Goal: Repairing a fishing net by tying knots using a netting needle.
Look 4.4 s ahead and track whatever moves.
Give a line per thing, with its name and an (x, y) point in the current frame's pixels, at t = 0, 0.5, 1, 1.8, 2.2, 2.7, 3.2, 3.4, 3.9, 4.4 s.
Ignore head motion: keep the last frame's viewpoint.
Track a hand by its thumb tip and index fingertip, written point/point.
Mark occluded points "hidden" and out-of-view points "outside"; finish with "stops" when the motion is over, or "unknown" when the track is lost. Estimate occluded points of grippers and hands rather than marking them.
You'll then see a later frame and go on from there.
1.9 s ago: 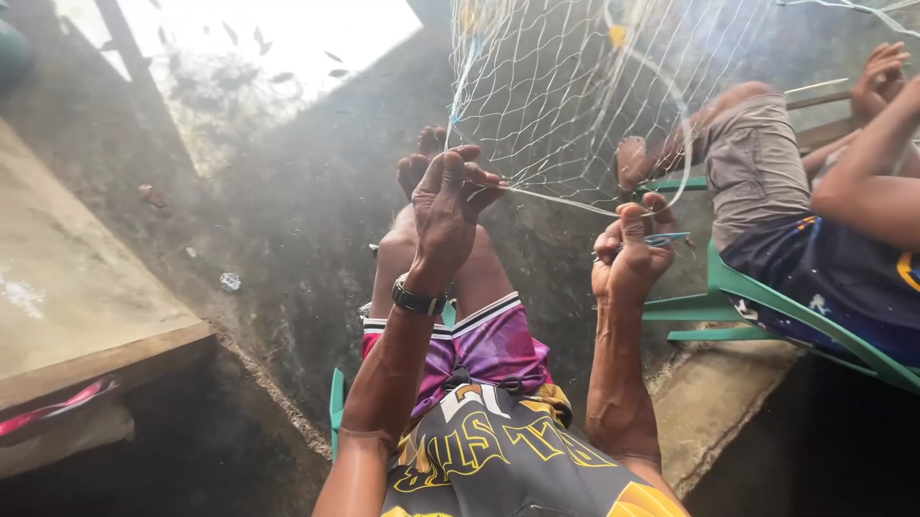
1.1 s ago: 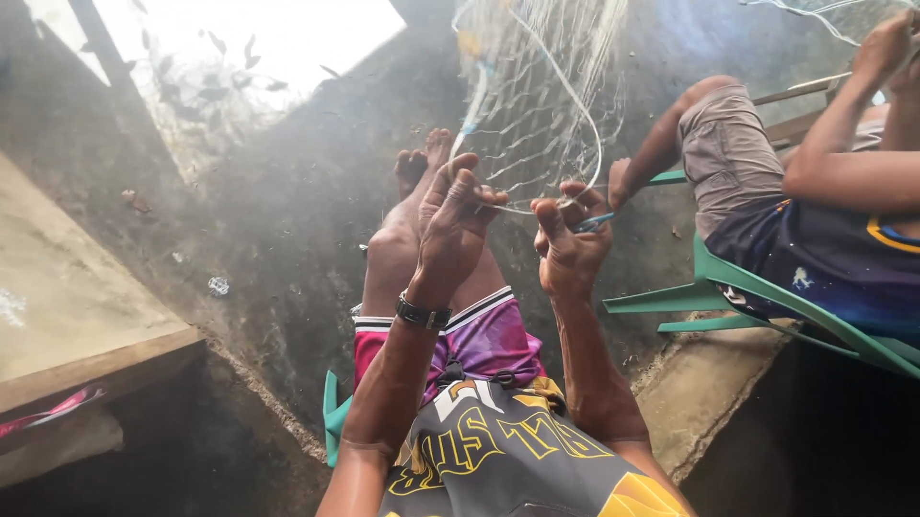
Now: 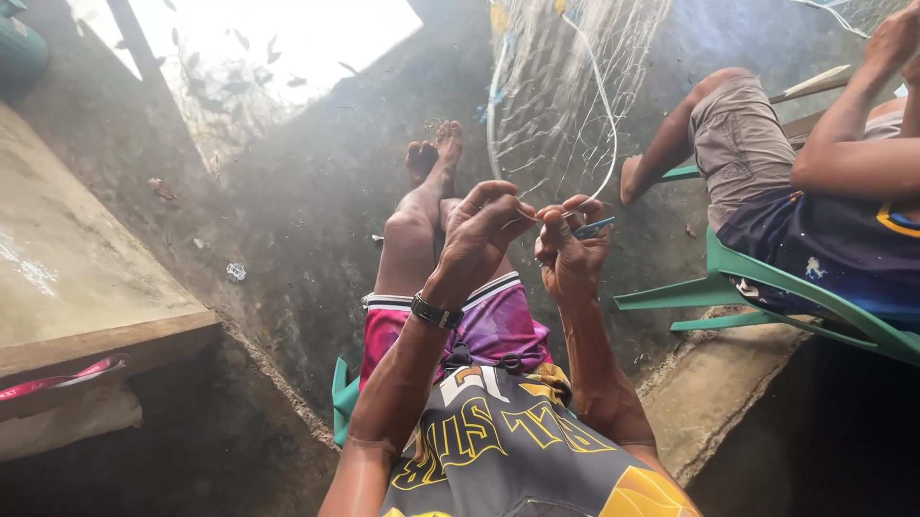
white fishing net with edge rope: (558, 101) (542, 130) (600, 130) (535, 113) (537, 116) (512, 102) (502, 97) (491, 102) (504, 87) (501, 75)
blue netting needle: (582, 231) (587, 245) (619, 251) (586, 223) (595, 234) (579, 230) (570, 222) (563, 219) (560, 213) (570, 214)
left hand: (513, 201)/(515, 186) (470, 207)/(476, 197) (528, 204)/(535, 178) (453, 227)/(446, 237) (458, 209)/(454, 188) (437, 198)/(425, 165) (438, 184)/(429, 173) (433, 184)/(427, 177) (439, 187)/(436, 167) (418, 177)/(434, 165)
right hand: (553, 212)/(568, 203) (574, 221)/(577, 224) (604, 225)/(609, 228) (570, 204)/(571, 200) (569, 219)/(577, 211) (563, 212)/(571, 204) (551, 204)/(556, 195) (545, 202)/(550, 192) (540, 198)/(544, 189) (547, 199)/(551, 190)

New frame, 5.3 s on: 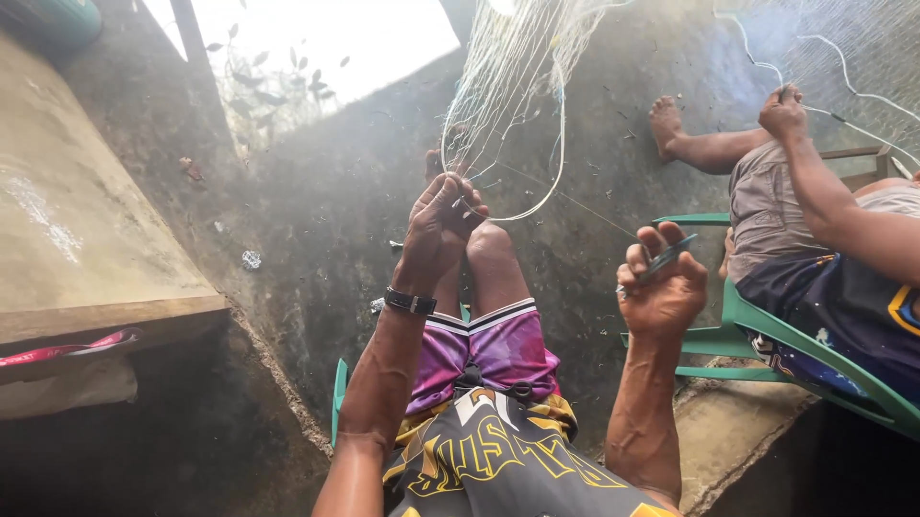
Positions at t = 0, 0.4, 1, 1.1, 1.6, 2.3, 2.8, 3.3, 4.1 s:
white fishing net with edge rope: (510, 93) (508, 90) (523, 113) (526, 108) (548, 108) (501, 95) (497, 93) (507, 83) (498, 99)
blue netting needle: (663, 260) (643, 266) (580, 222) (584, 220) (611, 206) (695, 311) (641, 277) (645, 270) (601, 240)
left hand: (450, 181)/(457, 179) (430, 186)/(445, 187) (440, 212)/(452, 207) (443, 212)/(457, 209) (474, 215)/(482, 216) (440, 202)/(439, 215) (455, 189)/(454, 189) (483, 162)/(466, 175) (476, 192)/(464, 198)
right hand: (687, 256)/(669, 223) (674, 255)/(655, 232) (608, 209)/(568, 187) (561, 203)/(525, 208) (593, 209)/(595, 186) (703, 324)/(681, 293) (645, 288)/(632, 258) (646, 278)/(638, 253) (607, 246)/(603, 236)

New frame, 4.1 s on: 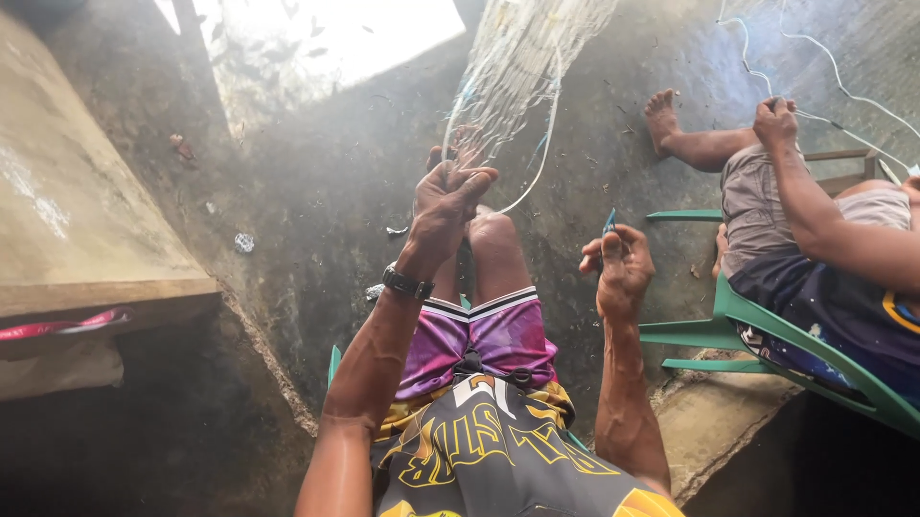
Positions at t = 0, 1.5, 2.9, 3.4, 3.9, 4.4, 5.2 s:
white fishing net with edge rope: (515, 83) (549, 97) (534, 88) (531, 95) (508, 90) (518, 90) (525, 105)
blue netting needle: (608, 230) (547, 194) (740, 263) (581, 242) (520, 211) (537, 210) (548, 209)
left hand: (488, 177)/(475, 183) (506, 214)/(488, 211) (471, 186)/(480, 178) (457, 186)/(469, 189) (455, 196)/(457, 182) (467, 187)/(473, 178) (496, 208)/(478, 201)
right hand: (614, 236)/(610, 226) (544, 194)/(536, 178) (739, 263)/(703, 261) (548, 232)/(553, 204) (506, 209)/(498, 185) (515, 205)/(511, 194) (513, 225)/(536, 190)

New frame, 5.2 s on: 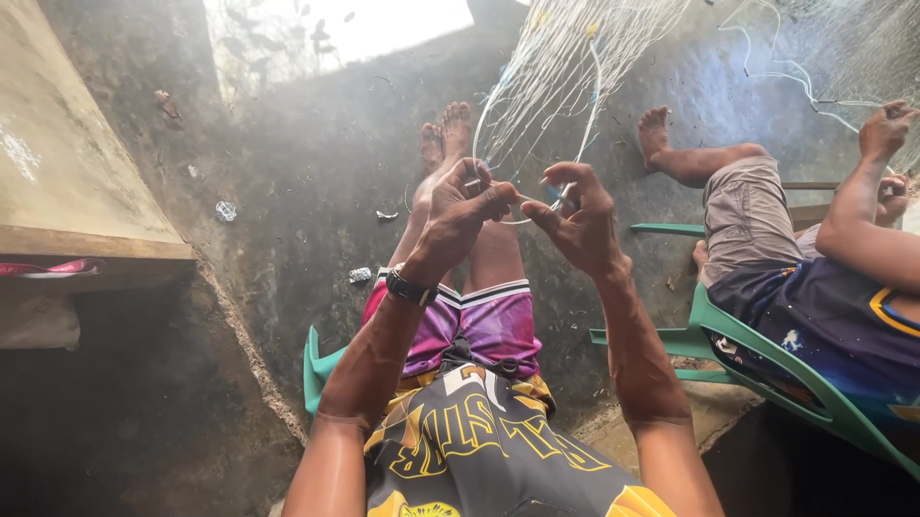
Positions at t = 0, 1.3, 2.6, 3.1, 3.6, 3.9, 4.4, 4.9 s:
white fishing net with edge rope: (553, 86) (538, 69) (528, 77) (503, 71) (518, 81) (522, 77) (522, 78) (529, 44)
blue netting needle: (562, 194) hidden (612, 198) (540, 238) (596, 181) (599, 164) (597, 161) (520, 111)
left hand: (513, 187)/(494, 180) (503, 171)/(476, 173) (489, 175)/(484, 174) (465, 164)/(467, 163) (475, 166)/(483, 166) (485, 174)/(487, 169) (496, 173)/(481, 170) (497, 162)/(479, 163)
right hand: (526, 207)/(552, 175) (471, 356)/(464, 342) (570, 189)/(574, 186) (510, 237)/(507, 230) (555, 177)/(558, 175) (563, 159)/(565, 158) (560, 159)/(560, 157) (505, 98)/(502, 97)

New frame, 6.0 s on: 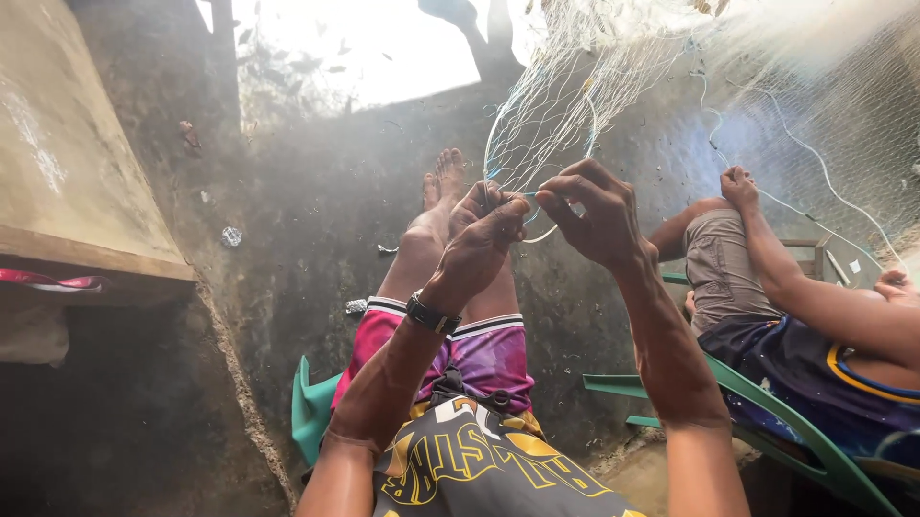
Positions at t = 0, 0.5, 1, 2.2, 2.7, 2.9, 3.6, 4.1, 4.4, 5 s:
white fishing net with edge rope: (553, 108) (559, 108) (540, 126) (561, 158) (539, 156) (536, 152) (536, 118) (520, 128) (531, 128) (509, 122)
blue netting needle: (535, 195) (535, 206) (583, 312) (510, 354) (567, 341) (543, 358) (557, 356) (522, 364) (450, 399) (514, 362)
left hand: (522, 206)/(500, 193) (523, 209)/(500, 199) (505, 203)/(485, 200) (523, 242)/(504, 237) (486, 230)/(483, 228) (490, 228)/(486, 225) (477, 179)/(480, 180) (471, 202)/(466, 191) (502, 233)/(481, 210) (440, 184)/(443, 187)
right hand: (539, 193)/(540, 189) (534, 204)/(538, 192) (570, 316)/(560, 306) (511, 358)/(501, 353) (568, 345)/(557, 336) (543, 365)/(529, 354) (558, 359)/(553, 348) (523, 371)/(514, 356) (458, 390)/(448, 379) (515, 366)/(505, 355)

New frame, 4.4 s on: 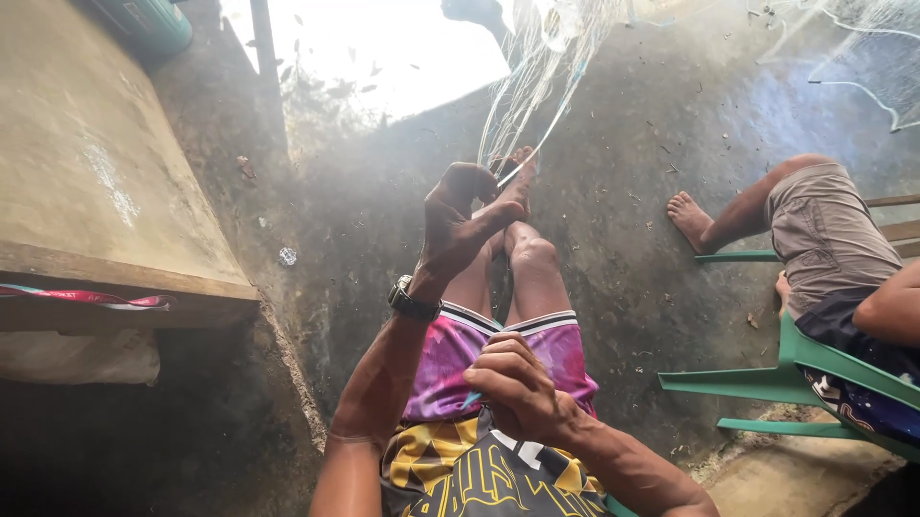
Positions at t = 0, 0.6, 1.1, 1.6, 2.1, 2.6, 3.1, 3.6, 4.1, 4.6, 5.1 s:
white fishing net with edge rope: (535, 83) (514, 84) (546, 91) (542, 109) (520, 107) (512, 103) (495, 106) (507, 102) (496, 116) (496, 120) (510, 124)
blue netting needle: (473, 398) (548, 353) (550, 373) (571, 384) (648, 313) (548, 360) (426, 418) (409, 426) (509, 235) (489, 224) (471, 271)
left hand: (518, 207)/(494, 187) (448, 166)/(452, 169) (481, 175)/(488, 185) (488, 198)/(490, 196) (471, 196)/(468, 188) (508, 228)/(485, 201) (464, 226)/(443, 209) (474, 223)/(464, 214) (448, 214)/(466, 215) (461, 212)/(476, 214) (468, 213)/(477, 212)
right hand: (483, 388)/(469, 375) (549, 357)/(536, 346) (551, 375)/(537, 363) (567, 391)/(556, 374) (652, 318)/(636, 302) (493, 428)/(467, 424) (434, 412)/(421, 395) (422, 416)/(407, 402) (522, 237)/(518, 225) (500, 224)/(500, 210) (469, 298)/(470, 283)

